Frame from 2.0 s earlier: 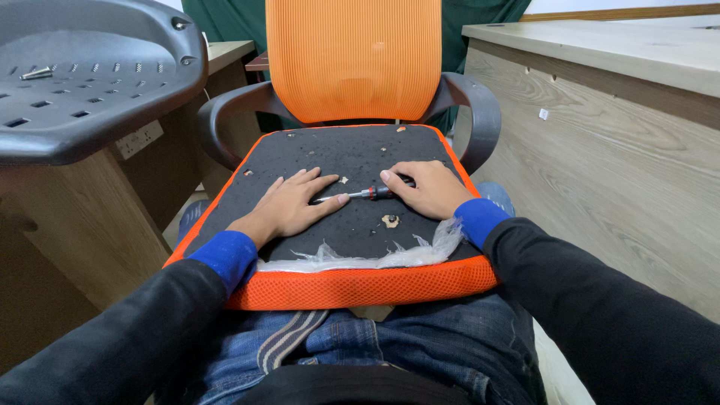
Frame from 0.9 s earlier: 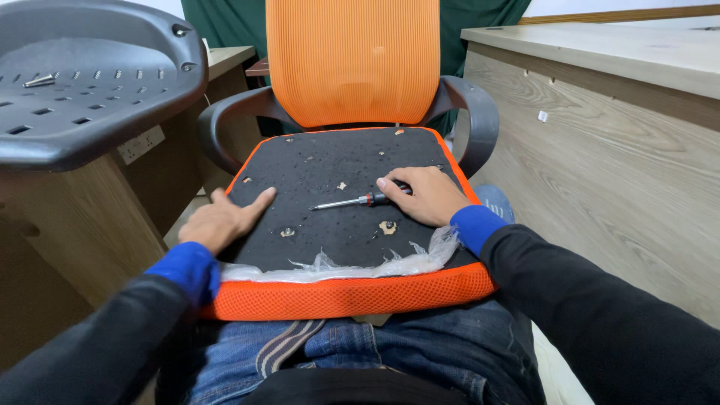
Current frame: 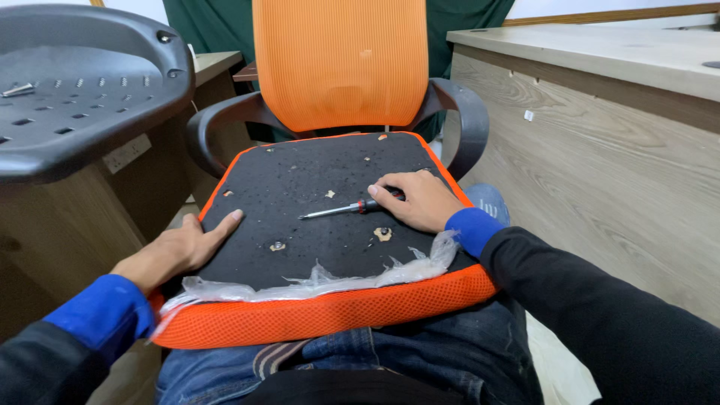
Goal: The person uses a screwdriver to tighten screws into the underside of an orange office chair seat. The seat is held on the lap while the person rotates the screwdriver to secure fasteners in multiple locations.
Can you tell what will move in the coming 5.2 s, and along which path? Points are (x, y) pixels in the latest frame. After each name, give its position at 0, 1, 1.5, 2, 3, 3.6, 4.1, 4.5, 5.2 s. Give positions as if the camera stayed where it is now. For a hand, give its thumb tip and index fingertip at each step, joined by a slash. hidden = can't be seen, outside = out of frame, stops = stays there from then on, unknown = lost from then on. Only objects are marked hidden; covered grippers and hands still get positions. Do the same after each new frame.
red and black screwdriver: (362, 206) (361, 182) (381, 175) (405, 143) (386, 154) (388, 152) (381, 154) stops
left hand: (235, 215)/(189, 223) (315, 240)/(304, 206) (313, 239)/(305, 206) (319, 238)/(310, 207) (388, 231)/(378, 223) (370, 230)/(374, 220) (369, 230)/(374, 219) (353, 246)/(359, 218) (313, 239)/(304, 204)
right hand: (372, 192)/(375, 193) (379, 198)/(380, 180) (397, 174)/(401, 166) (428, 103)/(430, 87) (405, 66)/(375, 102) (405, 53)/(380, 96) (389, 74)/(378, 94) (406, 69)/(380, 99) (405, 77)/(363, 106)

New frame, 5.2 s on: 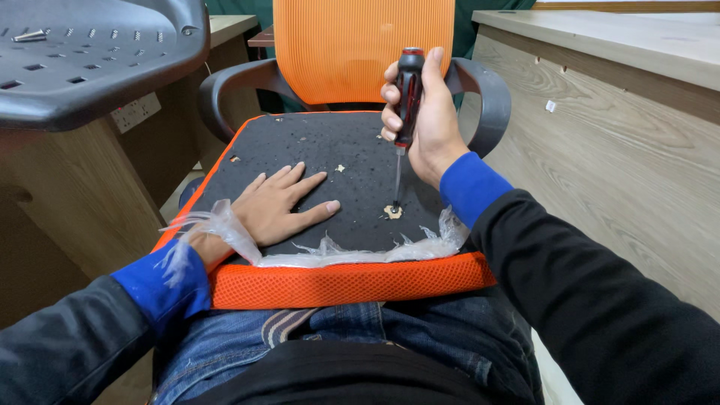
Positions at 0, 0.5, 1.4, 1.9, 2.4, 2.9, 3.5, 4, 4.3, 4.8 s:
right hand: (442, 45)/(393, 76) (443, 47)/(397, 81) (429, 44)/(386, 80) (430, 31)/(385, 81) (424, 40)/(389, 80) (426, 34)/(384, 80) (418, 37)/(386, 77) (417, 38)/(384, 78) (426, 29)/(384, 76) (421, 36)/(388, 75)

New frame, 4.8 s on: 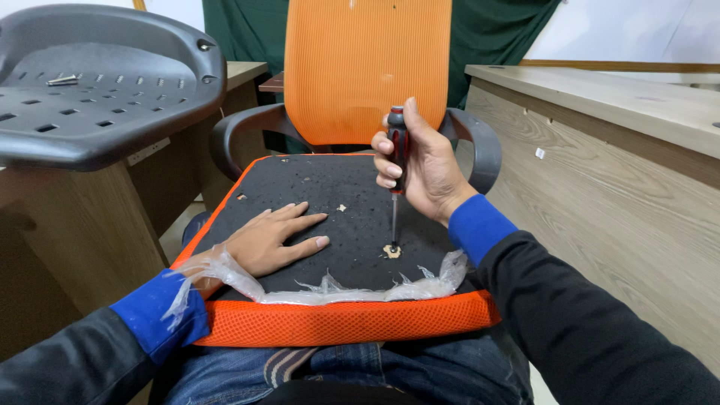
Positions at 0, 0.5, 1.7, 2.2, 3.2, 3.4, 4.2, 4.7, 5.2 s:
right hand: (419, 99)/(389, 130) (421, 93)/(383, 129) (427, 91)/(384, 127) (430, 100)/(396, 132) (437, 98)/(395, 134) (431, 99)/(394, 137) (432, 99)/(393, 133) (423, 106)/(394, 136) (428, 101)/(385, 140)

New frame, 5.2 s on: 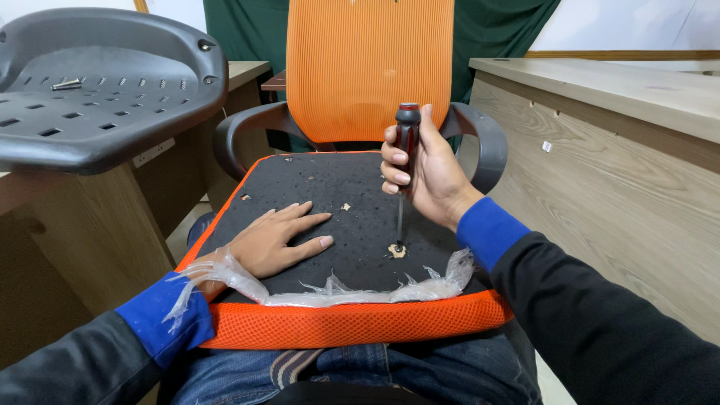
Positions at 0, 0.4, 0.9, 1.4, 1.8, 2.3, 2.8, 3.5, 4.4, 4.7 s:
right hand: (431, 97)/(388, 137) (441, 102)/(396, 138) (433, 94)/(393, 138) (432, 103)/(397, 138) (436, 103)/(399, 136) (441, 103)/(400, 135) (432, 105)/(394, 137) (442, 105)/(400, 133) stops

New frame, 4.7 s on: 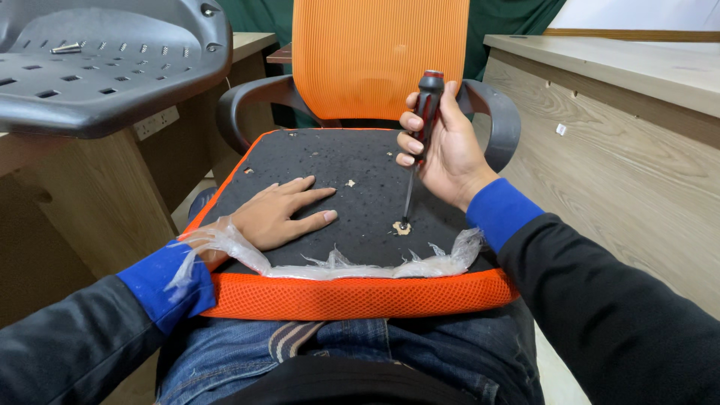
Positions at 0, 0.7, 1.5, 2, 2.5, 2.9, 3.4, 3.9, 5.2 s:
left hand: (328, 219)/(328, 191) (331, 219)/(330, 192) (351, 220)/(345, 187) stops

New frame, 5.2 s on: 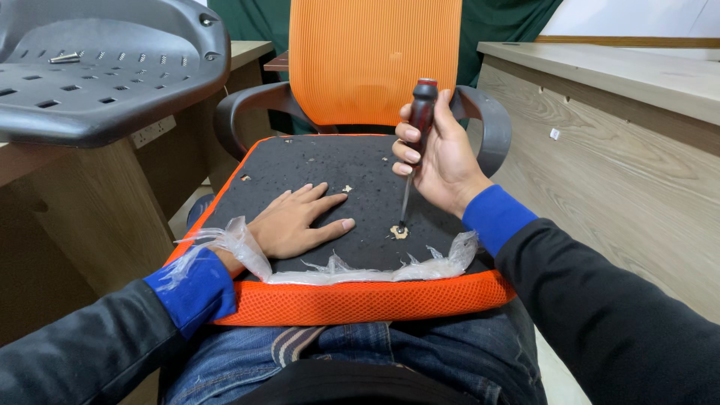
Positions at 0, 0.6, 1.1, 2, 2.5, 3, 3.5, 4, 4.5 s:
red and black screwdriver: (415, 152) (424, 153) (417, 153) (415, 158) (441, 157) (443, 159) (438, 157) (420, 155) (418, 154)
left hand: (348, 227)/(341, 197) (346, 227)/(339, 197) (347, 228)/(340, 197) (345, 228)/(338, 197) (351, 229)/(356, 206) (385, 247)/(400, 227) (383, 249)/(397, 226) (349, 220)/(341, 192) (343, 222)/(340, 193)
right hand: (450, 86)/(406, 116) (443, 96)/(424, 117) (450, 100)/(409, 119) (444, 108)/(399, 117) (486, 115)/(452, 107) (484, 107)/(445, 125) (486, 104)/(438, 120) (462, 104)/(415, 116) (456, 106)/(411, 119)

